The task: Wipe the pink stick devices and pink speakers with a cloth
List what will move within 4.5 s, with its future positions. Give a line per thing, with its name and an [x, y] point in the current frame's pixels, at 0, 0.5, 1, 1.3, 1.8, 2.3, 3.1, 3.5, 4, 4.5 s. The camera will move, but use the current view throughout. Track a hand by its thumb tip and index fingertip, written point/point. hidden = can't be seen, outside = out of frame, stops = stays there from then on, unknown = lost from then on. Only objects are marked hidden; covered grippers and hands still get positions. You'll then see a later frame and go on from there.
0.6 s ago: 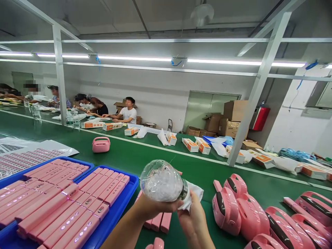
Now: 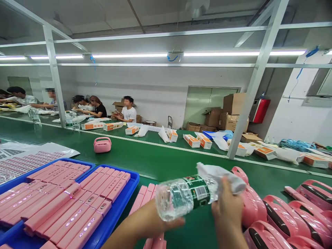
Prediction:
white cloth: [220, 177] [210, 175] [214, 195] [170, 240] [164, 241] [159, 245] outside outside [174, 242] [173, 239]
clear water bottle with green label: [187, 195] [202, 198] [200, 191] stops
pink speaker with handle: [156, 243] outside outside outside [145, 247] [150, 243] [147, 246] [144, 244] outside outside
left hand: [183, 227]/[183, 205] [160, 248]/[168, 225] outside/[157, 224] [147, 245]/[154, 223] [140, 221]/[149, 218] [140, 220]/[149, 217] [138, 222]/[146, 218] [137, 221]/[147, 217] [148, 241]/[153, 223] outside/[146, 242]
right hand: [221, 176]/[220, 176] [216, 179]/[212, 168] [209, 200]/[199, 184] [172, 243]/[159, 224] outside/[153, 232] unknown

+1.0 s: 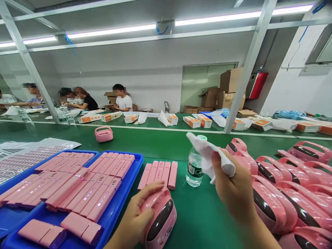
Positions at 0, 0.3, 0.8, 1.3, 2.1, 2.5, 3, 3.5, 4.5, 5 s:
white cloth: [212, 156] [176, 198] [171, 199] [166, 203] [159, 209] [158, 213] [179, 200] [179, 198] [179, 219] [187, 204]
pink speaker with handle: [159, 218] [156, 215] [154, 202] [158, 198] [157, 202] [154, 201] [163, 208] [167, 216] [171, 213] [168, 201]
left hand: [154, 210]/[163, 188] [156, 203]/[161, 187] [147, 187]/[155, 185] [147, 186]/[155, 184] [146, 188]/[153, 186] [145, 188]/[153, 184] [157, 201]/[160, 187] [169, 242]/[155, 203] [163, 189]/[171, 192] [157, 180]/[164, 179]
right hand: [208, 160]/[198, 150] [178, 200]/[165, 188] [164, 224]/[161, 194] unknown

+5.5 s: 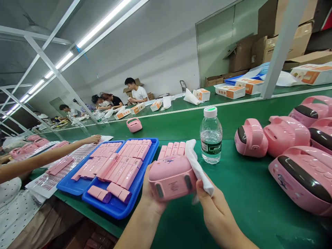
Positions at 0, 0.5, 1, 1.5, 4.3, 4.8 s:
white cloth: [198, 168] [187, 200] [195, 195] [205, 161] hidden hidden
pink speaker with handle: [173, 178] [190, 176] [183, 169] [179, 156] [192, 120] [192, 120]
pink speaker with handle: [134, 125] [134, 125] [134, 125] [134, 125] [134, 125] [144, 113]
left hand: [159, 158]/[168, 155] [182, 159]/[190, 155] [181, 146]/[174, 148] [168, 146]/[162, 153] [170, 120]/[168, 119] [158, 111]/[157, 108]
right hand: [195, 177]/[188, 156] [203, 163]/[185, 159] [198, 163]/[192, 160] [199, 174]/[196, 153] unknown

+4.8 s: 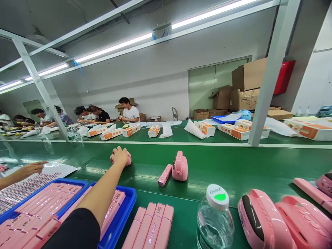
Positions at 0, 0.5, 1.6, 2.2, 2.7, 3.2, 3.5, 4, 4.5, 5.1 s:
pink speaker with handle: [122, 158] [139, 180] outside outside outside outside outside hidden outside outside
left hand: [144, 151]/[143, 146] [126, 173]/[131, 176] outside outside outside outside unknown

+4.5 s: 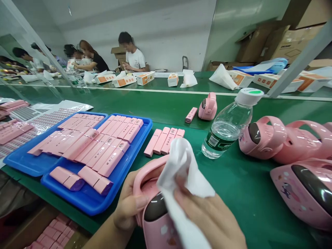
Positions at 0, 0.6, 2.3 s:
white cloth: [184, 183] [201, 166] [198, 181]
pink speaker with handle: [162, 211] [176, 186] [155, 183]
left hand: [151, 198]/[174, 158] [150, 164]/[168, 153] [143, 161]/[175, 158]
right hand: [189, 219]/[178, 192] [202, 173]/[188, 159] [199, 180]/[184, 174]

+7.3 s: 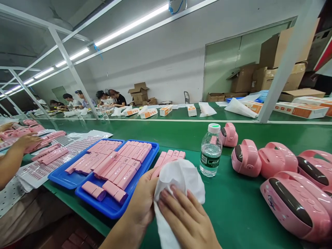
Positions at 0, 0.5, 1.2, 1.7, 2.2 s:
white cloth: [177, 190] [210, 193] [202, 183] [174, 189] [191, 183]
pink speaker with handle: [166, 190] [178, 204] [177, 191] [174, 175] [173, 175]
left hand: [174, 178]/[177, 165] [164, 182]/[167, 180] [167, 165]/[176, 163] [162, 153]/[176, 158] [162, 160]/[172, 159]
right hand: [178, 215]/[165, 197] [196, 204]/[195, 171] [196, 184]/[187, 175] [168, 219]/[156, 200] [188, 200]/[188, 175]

